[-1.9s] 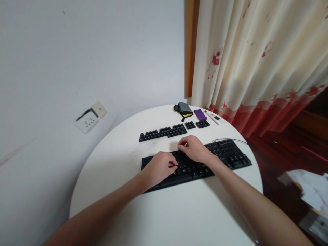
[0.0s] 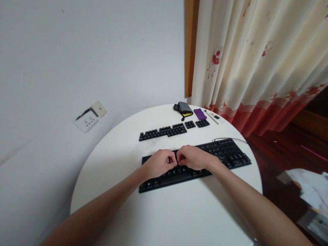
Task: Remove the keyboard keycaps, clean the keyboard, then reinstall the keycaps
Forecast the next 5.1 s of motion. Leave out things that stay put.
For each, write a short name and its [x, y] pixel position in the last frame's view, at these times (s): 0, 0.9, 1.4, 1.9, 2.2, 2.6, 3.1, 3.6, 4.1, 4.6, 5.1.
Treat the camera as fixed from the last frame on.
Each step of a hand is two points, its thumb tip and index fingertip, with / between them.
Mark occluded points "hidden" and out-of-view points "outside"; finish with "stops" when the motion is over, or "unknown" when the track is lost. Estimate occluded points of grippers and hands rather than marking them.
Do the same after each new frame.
black keycap: hidden hidden hidden hidden hidden hidden hidden [169, 137] [173, 140] [176, 146] [182, 157]
black keycap: hidden hidden hidden hidden hidden hidden hidden [174, 140] [177, 140] [182, 136] [187, 136]
left hand: [175, 163]/[176, 166] [177, 164]/[176, 165] [177, 164]/[177, 166] [178, 164]/[177, 166] [178, 165]/[177, 166] [171, 137]/[173, 134] [171, 138]/[173, 134] [172, 140]/[173, 135] [177, 143]/[178, 141] [180, 146]/[180, 144] [182, 161]/[185, 155]
right hand: [182, 163]/[180, 166] [182, 164]/[180, 165] [181, 165]/[183, 162] [181, 164]/[184, 162] [181, 166]/[184, 161] [181, 148]/[185, 151] [182, 144]/[186, 148] [182, 143]/[184, 147] [183, 145]/[180, 141] [182, 138]/[180, 137] [185, 139]/[184, 138]

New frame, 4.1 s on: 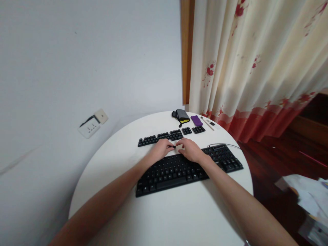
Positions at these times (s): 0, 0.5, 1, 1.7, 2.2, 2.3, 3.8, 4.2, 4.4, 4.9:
black keycap: [170, 146] [172, 151] [177, 162] [181, 170] [181, 170] [182, 170] hidden hidden hidden hidden
black keycap: [174, 146] [178, 142] [183, 142] [182, 144] [181, 150] [182, 153] [183, 167] [185, 168] hidden hidden
left hand: [174, 148]/[175, 147] [176, 152]/[176, 150] [178, 166]/[181, 160] [182, 170]/[185, 171] [179, 172]/[183, 173] [179, 173]/[183, 174] [179, 168]/[183, 171] [176, 167]/[183, 169] [173, 167]/[182, 169] [173, 167]/[182, 168]
right hand: [180, 151]/[176, 146] [178, 144]/[176, 143] [181, 145]/[181, 144] [182, 146]/[181, 146] [182, 151]/[181, 152] [183, 155]/[181, 155] [185, 169]/[186, 164] [186, 169]/[186, 164] [186, 165]/[186, 163] [185, 166]/[186, 164]

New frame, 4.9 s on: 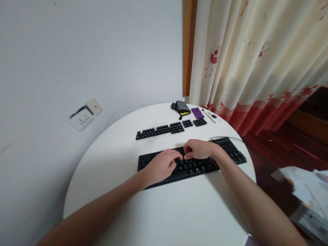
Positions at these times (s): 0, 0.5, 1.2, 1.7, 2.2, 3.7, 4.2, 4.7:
black keycap: hidden hidden hidden hidden [174, 139] [193, 160] stops
black keycap: hidden hidden hidden hidden [177, 138] [186, 136] [187, 136] [188, 143]
left hand: [173, 161]/[183, 162] [176, 161]/[184, 162] [172, 145]/[178, 144] [173, 134]/[176, 130] [174, 140]/[178, 137] [194, 161]/[196, 159] [193, 160]/[194, 158] [192, 165]/[195, 159]
right hand: [186, 159]/[187, 158] [183, 151]/[187, 155] [181, 148]/[187, 153] [181, 148]/[185, 151] [182, 146]/[185, 148] [185, 138]/[185, 136] [185, 138]/[185, 137] [189, 145]/[188, 144]

